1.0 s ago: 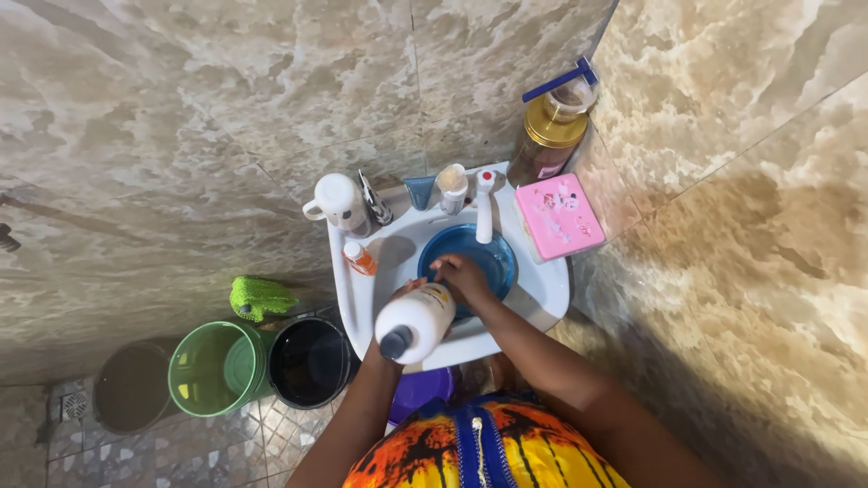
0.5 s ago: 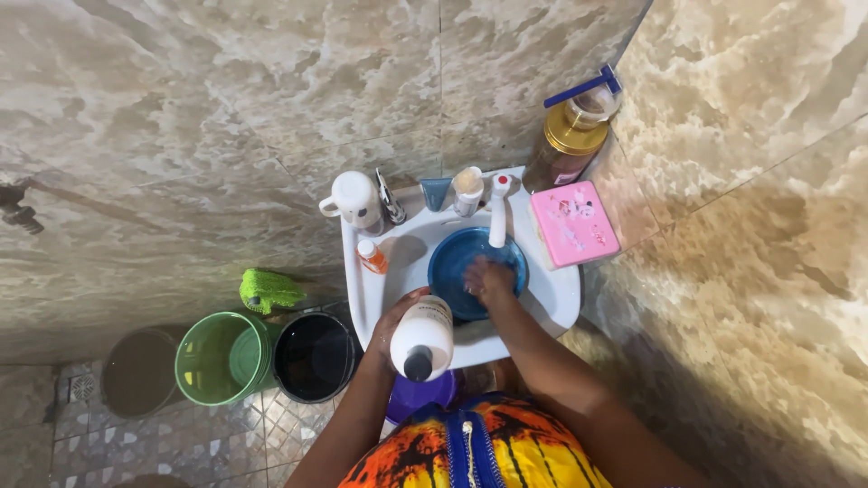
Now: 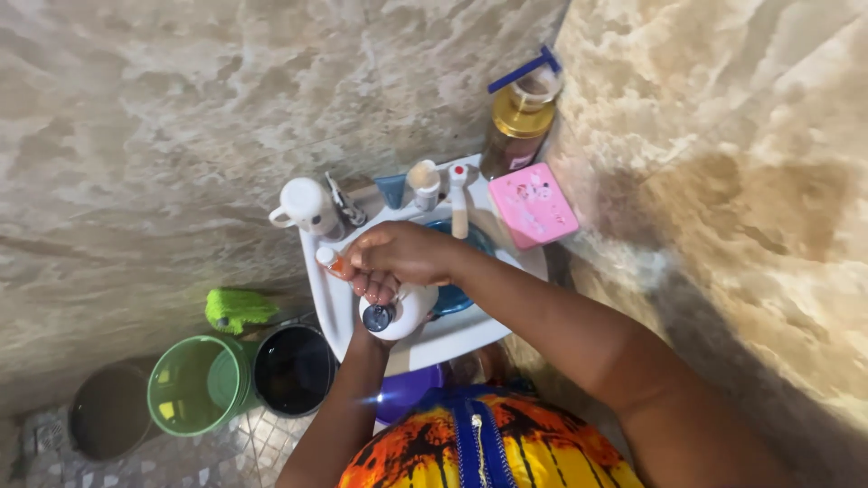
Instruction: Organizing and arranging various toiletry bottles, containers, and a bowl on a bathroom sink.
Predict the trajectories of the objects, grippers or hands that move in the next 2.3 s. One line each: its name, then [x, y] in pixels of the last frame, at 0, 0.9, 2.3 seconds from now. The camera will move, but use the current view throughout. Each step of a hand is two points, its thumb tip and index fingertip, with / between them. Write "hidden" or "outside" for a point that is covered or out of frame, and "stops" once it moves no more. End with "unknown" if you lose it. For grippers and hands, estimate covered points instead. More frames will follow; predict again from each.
white bottle with black cap: [400, 308] [410, 281] [423, 263]
left hand: [339, 298]/[370, 295] [386, 272]/[408, 268] [408, 300]/[398, 277]
right hand: [355, 259]/[349, 277] [410, 306]/[390, 247] [457, 233]/[447, 227]

